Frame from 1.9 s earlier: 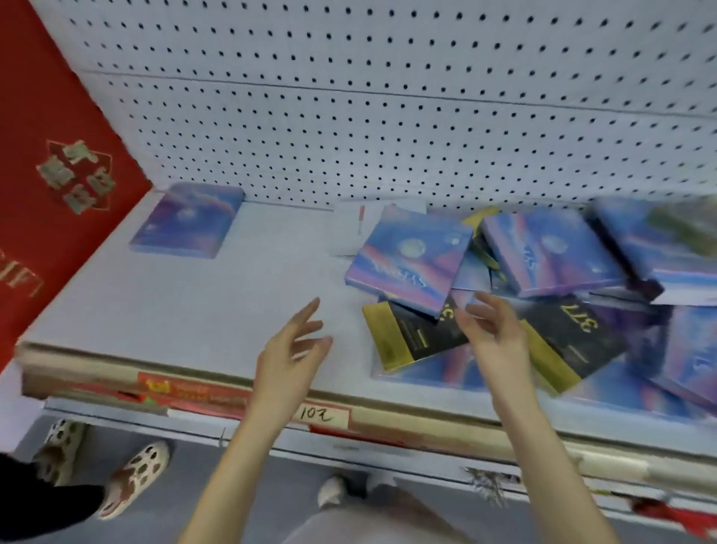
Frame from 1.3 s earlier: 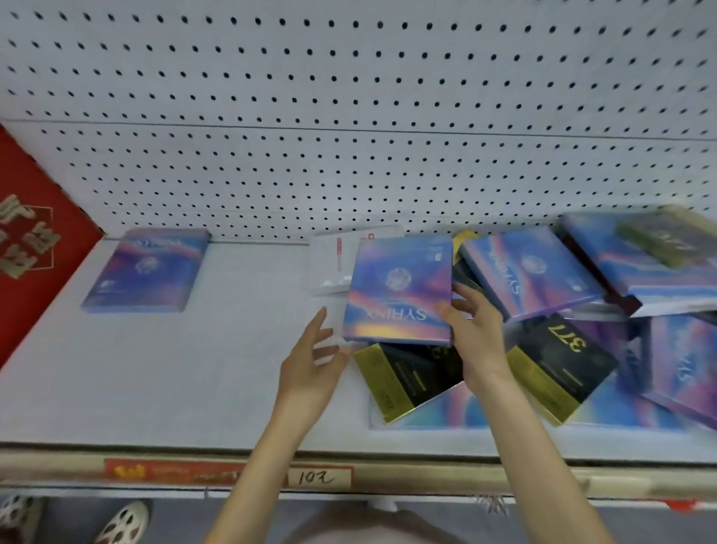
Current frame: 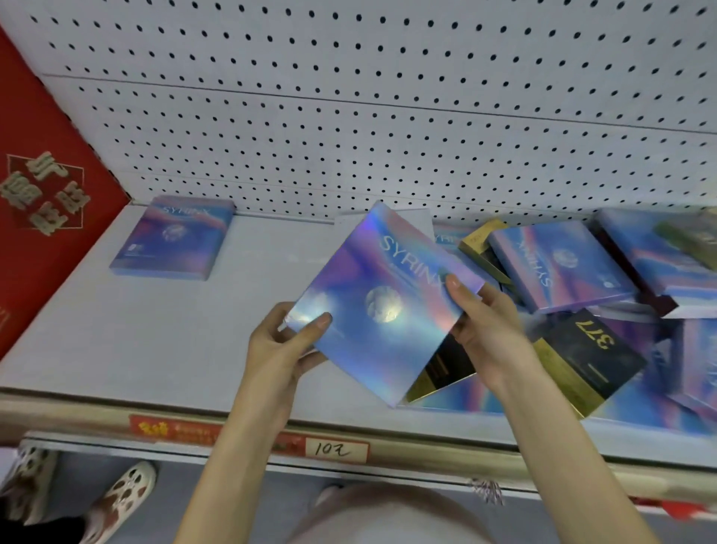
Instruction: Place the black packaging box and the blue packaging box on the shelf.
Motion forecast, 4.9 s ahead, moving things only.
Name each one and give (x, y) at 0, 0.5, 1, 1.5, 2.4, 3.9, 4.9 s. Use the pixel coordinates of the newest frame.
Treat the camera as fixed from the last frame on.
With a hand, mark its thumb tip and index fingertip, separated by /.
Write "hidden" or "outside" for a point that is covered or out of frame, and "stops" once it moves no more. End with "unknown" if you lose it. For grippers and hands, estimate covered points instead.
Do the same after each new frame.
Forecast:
blue holographic SYRINX box: (384, 303) (320, 330) (306, 370) (351, 358) outside outside outside
black and gold 377 box: (443, 368) (443, 368) (437, 354) (511, 359) outside outside outside
left hand: (333, 325)/(326, 309) (300, 345)/(295, 326) (288, 382)/(283, 368) (325, 375)/(326, 356) outside outside outside
right hand: (444, 281)/(434, 273) (427, 311)/(426, 277) (437, 366)/(459, 315) (540, 357)/(538, 341) outside outside outside

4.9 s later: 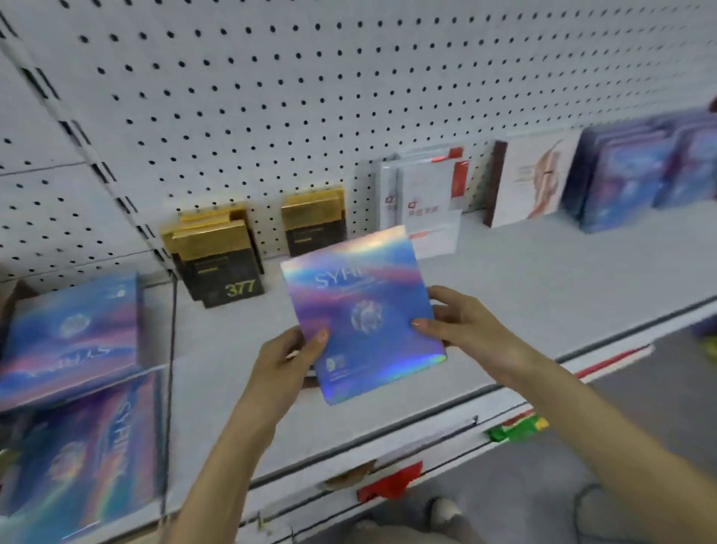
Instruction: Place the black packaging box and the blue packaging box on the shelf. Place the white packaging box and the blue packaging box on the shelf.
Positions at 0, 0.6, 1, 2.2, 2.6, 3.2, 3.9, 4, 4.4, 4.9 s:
blue holographic SYRINX box: (364, 314) (656, 280) outside (708, 174) (708, 174) hidden hidden hidden hidden hidden
left hand: (322, 336)/(331, 339) (618, 291)/(612, 290) (714, 255)/outside (712, 204)/(715, 167) outside/(714, 181) outside outside outside outside outside
right hand: (410, 325)/(403, 304) (711, 292)/(694, 275) outside (713, 186)/outside outside outside/(712, 348) outside outside outside outside

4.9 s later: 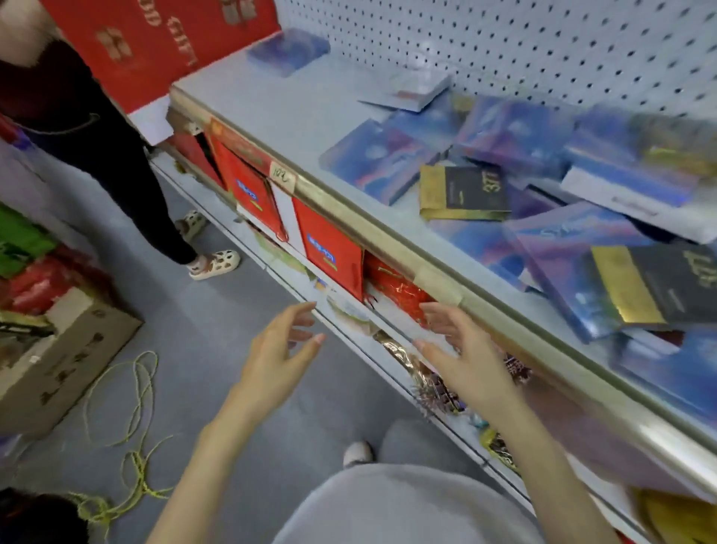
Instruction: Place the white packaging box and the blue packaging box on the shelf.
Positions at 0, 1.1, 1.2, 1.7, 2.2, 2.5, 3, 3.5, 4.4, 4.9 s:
blue holographic SYRINX box: (378, 159) (377, 158) (372, 152) (391, 162) (393, 167) (393, 166) (386, 161) (475, 277) outside hidden
white box with red patch: (406, 90) (406, 90) (406, 90) (406, 90) (405, 91) (399, 105) (383, 99) (417, 119) outside hidden
left hand: (321, 336)/(320, 306) (339, 154)/(352, 131) (334, 151)/(346, 128) (337, 98)/(341, 85) (387, 83)/(388, 71) (379, 99)/(382, 67) (358, 92)/(365, 87) (376, 100)/(400, 89) outside unknown
right hand: (411, 340)/(415, 306) (376, 173)/(405, 165) (376, 164)/(407, 161) (367, 161)/(389, 163) (368, 164)/(390, 170) (368, 161)/(391, 172) (362, 160)/(380, 164) (468, 308)/(469, 288) unknown

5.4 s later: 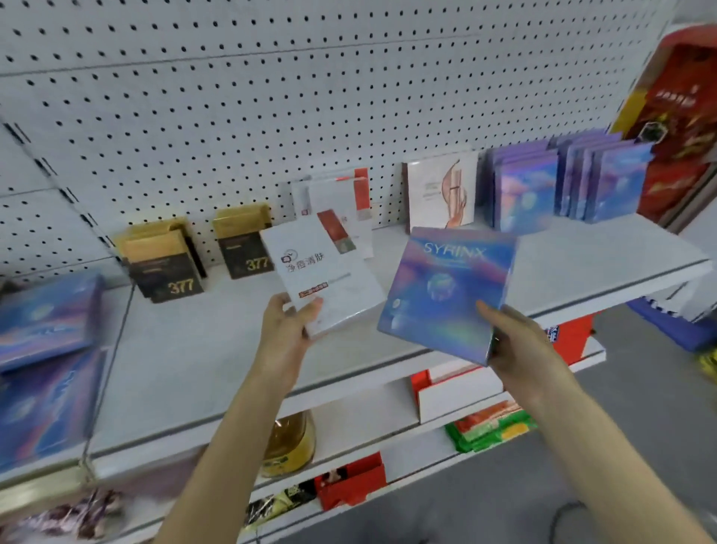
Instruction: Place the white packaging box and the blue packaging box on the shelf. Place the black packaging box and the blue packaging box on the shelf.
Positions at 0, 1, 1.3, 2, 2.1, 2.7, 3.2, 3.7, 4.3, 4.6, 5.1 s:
blue holographic SYRINX box: (447, 292) (436, 264) (436, 264) (501, 252) (517, 243) (517, 227) (517, 222) (517, 222) hidden hidden hidden
white box with red patch: (322, 270) (327, 230) stops
left hand: (318, 300)/(306, 292) (320, 251)/(305, 249) (314, 252)/(291, 249) (485, 259)/(483, 256) (504, 248)/(505, 239) (521, 232)/(489, 225) (519, 247)/(500, 232) (469, 391)/(446, 380) outside outside outside
right hand: (476, 304)/(463, 294) (458, 250)/(449, 253) (460, 255)/(450, 253) (542, 234)/(537, 228) (558, 229)/(557, 225) (563, 214)/(574, 208) (564, 233)/(572, 213) (495, 363)/(478, 312) outside outside outside

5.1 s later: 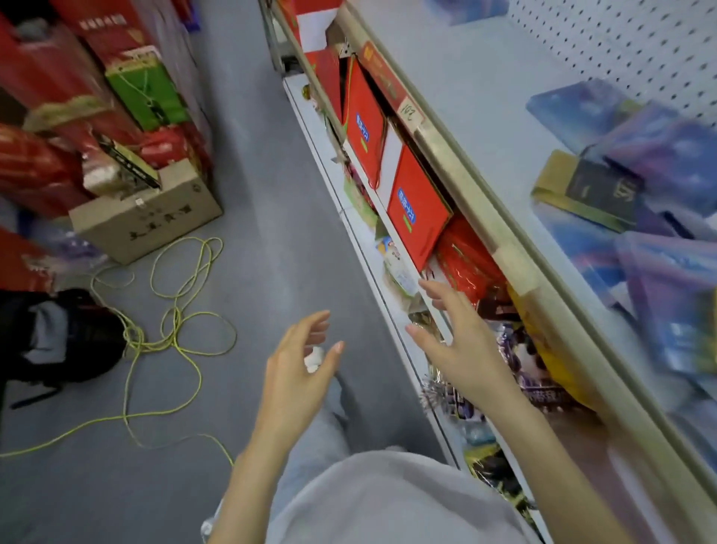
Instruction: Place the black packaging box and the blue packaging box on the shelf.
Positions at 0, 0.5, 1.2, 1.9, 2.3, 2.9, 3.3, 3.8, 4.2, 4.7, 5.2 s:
blue holographic SYRINX box: (468, 9) (468, 9) (468, 9) (465, 12) (459, 11) (490, 26) (506, 63) (487, 93) (497, 108) (628, 208) outside
black and gold 377 box: (589, 190) (589, 190) (589, 190) (589, 190) (589, 190) (589, 190) (589, 190) (585, 191) (563, 201) outside outside
left hand: (339, 345)/(335, 315) (299, 136)/(305, 117) (382, 22)/(387, 7) (445, 4)/outside outside outside (472, 41)/(481, 36) (458, 79)/(465, 75) (466, 91)/(471, 88) (574, 189)/(596, 174) outside
right hand: (409, 324)/(417, 278) (349, 138)/(366, 107) (424, 48)/(442, 23) (442, 35)/(462, 36) (445, 4)/(447, 37) (462, 28)/(478, 26) (543, 161)/(566, 177) (564, 177)/(671, 199) (594, 202)/(640, 220) outside outside

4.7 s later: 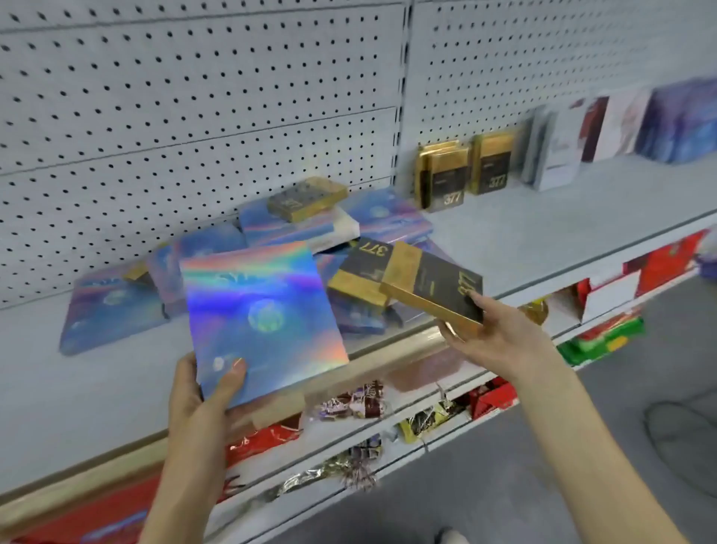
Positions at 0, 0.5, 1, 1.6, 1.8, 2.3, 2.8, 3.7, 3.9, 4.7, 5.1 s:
blue holographic SYRINX box: (263, 320) (455, 240) (471, 179) (475, 154) (481, 151) (544, 139) outside outside outside outside outside
black and gold 377 box: (434, 286) (565, 237) (526, 181) (507, 171) (502, 172) (511, 168) (520, 163) stops
left hand: (241, 365)/(232, 344) (429, 280)/(413, 261) (452, 211)/(441, 199) (459, 190)/(454, 179) (471, 180)/(451, 176) (532, 167)/(512, 158) outside outside outside outside outside
right hand: (461, 295)/(451, 294) (600, 240)/(588, 249) (546, 185)/(538, 184) (516, 175)/(517, 168) (510, 175)/(511, 167) (562, 156)/(546, 163) outside outside outside outside outside

